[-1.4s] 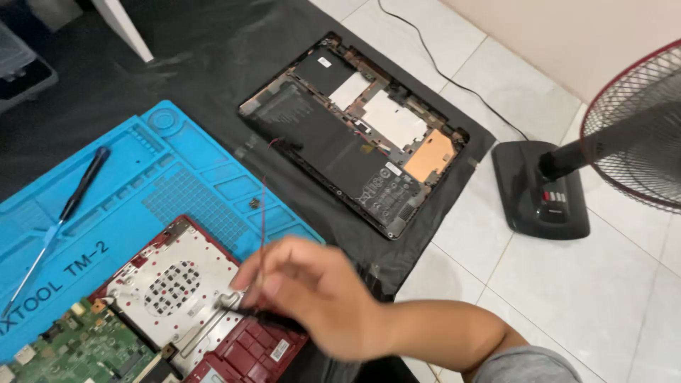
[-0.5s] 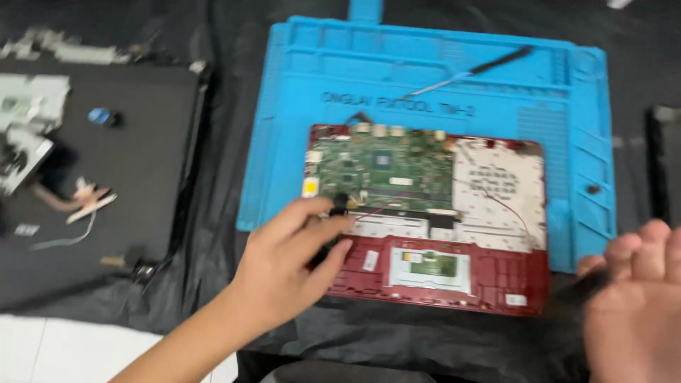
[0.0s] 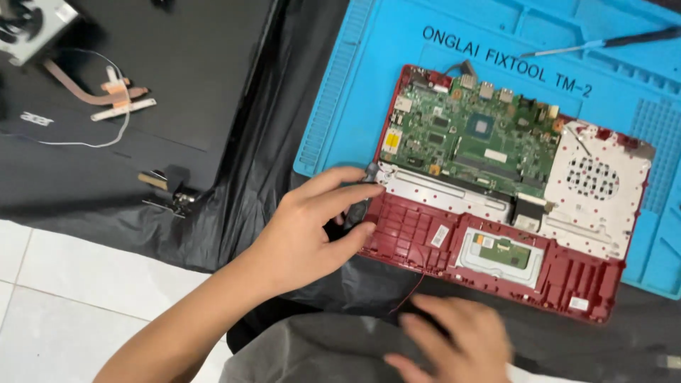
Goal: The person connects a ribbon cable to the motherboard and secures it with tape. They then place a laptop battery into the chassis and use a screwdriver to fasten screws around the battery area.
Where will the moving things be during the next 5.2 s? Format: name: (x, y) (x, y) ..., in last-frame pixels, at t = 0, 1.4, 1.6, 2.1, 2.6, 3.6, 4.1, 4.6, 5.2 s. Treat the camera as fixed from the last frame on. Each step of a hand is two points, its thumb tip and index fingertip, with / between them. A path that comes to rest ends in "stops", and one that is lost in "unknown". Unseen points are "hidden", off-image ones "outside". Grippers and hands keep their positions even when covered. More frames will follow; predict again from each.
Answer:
black laptop speaker: (359, 204) (387, 207) (385, 209) (382, 211) (370, 209) (383, 207) stops
black laptop speaker: hidden (596, 291) (592, 266) hidden hidden (571, 248) stops
thin red and black speaker wire: (417, 277) hidden (518, 204) (476, 196) (538, 203) (547, 204) stops
left hand: (369, 229)/(377, 188) (388, 239)/(401, 185) (386, 241)/(402, 183) (365, 240)/(390, 182) (374, 245)/(381, 188) (377, 236)/(379, 185) (378, 232)/(384, 187) stops
right hand: (401, 353)/(416, 318) (621, 276)/(615, 260) (614, 251)/(613, 228) (514, 230)/(502, 192) (408, 198)/(413, 182) (416, 204)/(416, 187) (411, 215)/(409, 201) (412, 221)/(403, 194) (410, 215)/(400, 191)

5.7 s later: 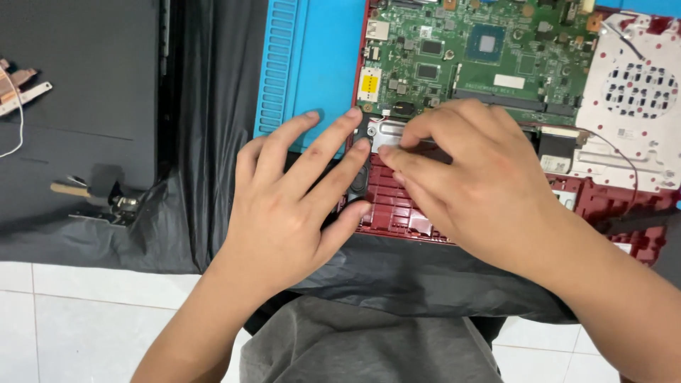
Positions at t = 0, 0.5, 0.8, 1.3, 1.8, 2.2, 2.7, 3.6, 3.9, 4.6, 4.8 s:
black laptop speaker: (360, 176) (360, 147) (362, 144) (359, 154) (365, 172) (366, 174) (377, 159) stops
thin red and black speaker wire: (596, 135) (590, 136) (590, 140) (585, 141) (604, 156) (427, 164) (426, 169) (453, 177) (460, 170) (475, 158) (473, 157)
left hand: (366, 204)/(363, 149) (366, 203)/(368, 154) (366, 205)/(368, 155) (360, 201)/(375, 158) (368, 207)/(364, 132) (368, 207)/(369, 138) (380, 218)/(385, 156) (433, 243)/(432, 172) (434, 243)/(433, 173) (464, 243)/(456, 157) (463, 244)/(456, 159)
right hand: (404, 178)/(390, 159) (405, 163)/(406, 151) (403, 168)/(403, 155) (425, 182)/(404, 155) (448, 189)/(428, 171) (463, 184)/(448, 169) (463, 190)/(454, 179) (482, 189)/(476, 182) (485, 180)/(477, 169) (508, 178)/(509, 172) (511, 178)/(509, 169)

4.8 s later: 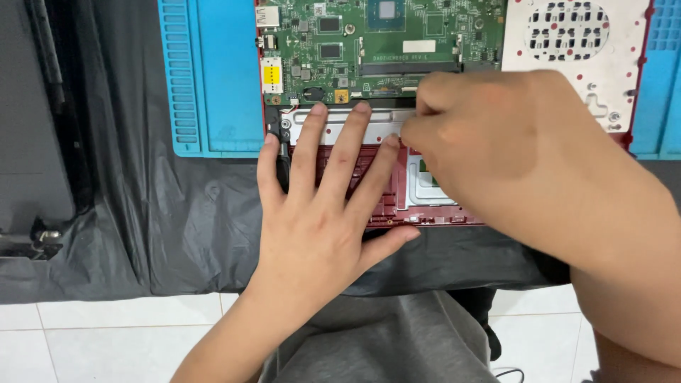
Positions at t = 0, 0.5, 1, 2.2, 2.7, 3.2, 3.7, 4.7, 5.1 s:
thin red and black speaker wire: (403, 138) (427, 144) (432, 142) (438, 146) (436, 142) (438, 144) (441, 143) (476, 146) (469, 142)
left hand: (414, 231)/(387, 143) (410, 235)/(388, 143) (428, 226)/(409, 138) (439, 230)/(414, 142) (437, 226)/(402, 167) (439, 224)/(399, 161) (444, 227)/(420, 139) (450, 234)/(436, 145) (458, 230)/(447, 144)
right hand: (446, 154)/(441, 145) (466, 156)/(445, 145) (481, 154)/(455, 144) (468, 161)/(461, 146) (479, 161)/(480, 150) (481, 165)/(467, 137) (486, 186)/(469, 153) (508, 164)/(489, 149) (508, 163)/(484, 137)

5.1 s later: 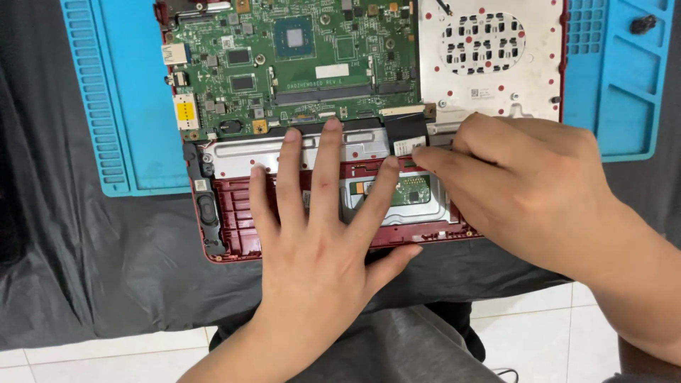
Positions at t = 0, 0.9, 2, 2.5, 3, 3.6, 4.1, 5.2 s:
thin red and black speaker wire: (413, 157) (412, 167) (417, 167) (420, 165) (421, 162) (434, 156) (441, 154) (438, 164)
left hand: (414, 246)/(390, 162) (425, 248)/(395, 161) (421, 250)/(401, 163) (418, 249)/(403, 160) (418, 250)/(404, 162) (413, 248)/(402, 161) (415, 244)/(399, 175) (453, 250)/(414, 169)
right hand: (455, 175)/(425, 153) (452, 184)/(423, 167) (446, 175)/(429, 167) (439, 173)/(432, 162) (429, 164)/(441, 159) (446, 157)/(455, 151) (454, 154)/(464, 148) (465, 178)/(453, 164)

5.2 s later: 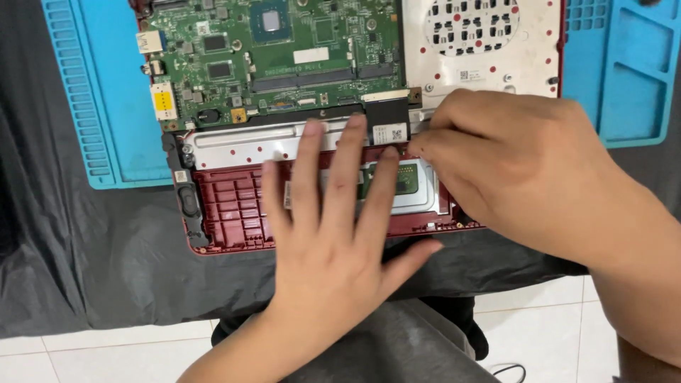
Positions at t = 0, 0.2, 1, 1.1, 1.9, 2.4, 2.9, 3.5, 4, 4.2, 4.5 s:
black laptop speaker: (450, 213) (450, 213) (450, 213) (450, 213) (450, 213) (450, 213) (450, 213) (559, 139) (564, 138) (574, 128) (556, 143)
thin red and black speaker wire: (410, 149) (411, 147) (438, 144) (439, 141) (443, 152) (465, 147) (478, 135) (512, 130) (513, 131) (512, 133) (426, 140)
left hand: (432, 239)/(386, 154) (424, 238)/(395, 157) (438, 241)/(406, 145) (439, 242)/(405, 147) (438, 238)/(430, 146) (449, 249)/(437, 157) (461, 249)/(446, 159) (505, 242)/(489, 145) (512, 241)/(488, 143) stops
right hand: (439, 163)/(424, 148) (440, 158)/(423, 142) (461, 146)/(454, 135) (464, 145)/(455, 133) (490, 176)/(457, 151) (507, 162)/(480, 141) (517, 147)/(493, 126) (530, 141)/(530, 122) (527, 145)/(533, 114) (532, 134)/(546, 95) (582, 131)/(649, 67)

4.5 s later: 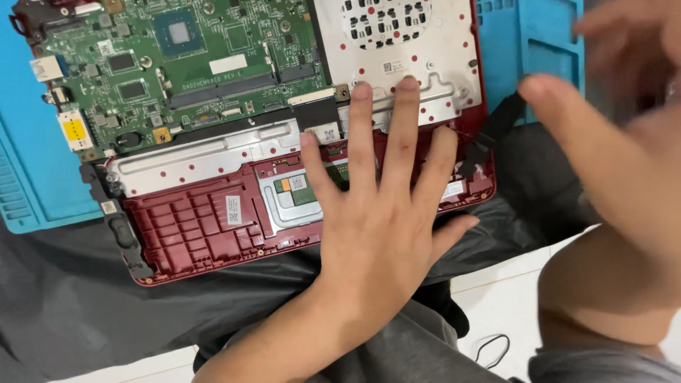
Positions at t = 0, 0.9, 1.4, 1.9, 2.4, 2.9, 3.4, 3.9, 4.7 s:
black laptop speaker: (497, 128) (493, 86) (485, 79) (465, 107) (488, 129) (489, 122) (483, 113) (480, 111) (469, 129)
left hand: (469, 219)/(441, 132) (467, 224)/(440, 129) (465, 221)/(441, 129) (463, 225)/(440, 130) (463, 217)/(442, 124) (464, 221)/(442, 121) (465, 220)/(442, 122) (472, 227)/(438, 126) (466, 267)/(467, 173)
right hand: (517, 115)/(564, 55) (480, 120)/(497, 73) (516, 88)/(523, 51) (465, 122)/(469, 93) (466, 188)/(498, 167) (477, 172)/(501, 141) (477, 145)/(496, 113) (487, 127)/(486, 94) (489, 154)/(479, 109)

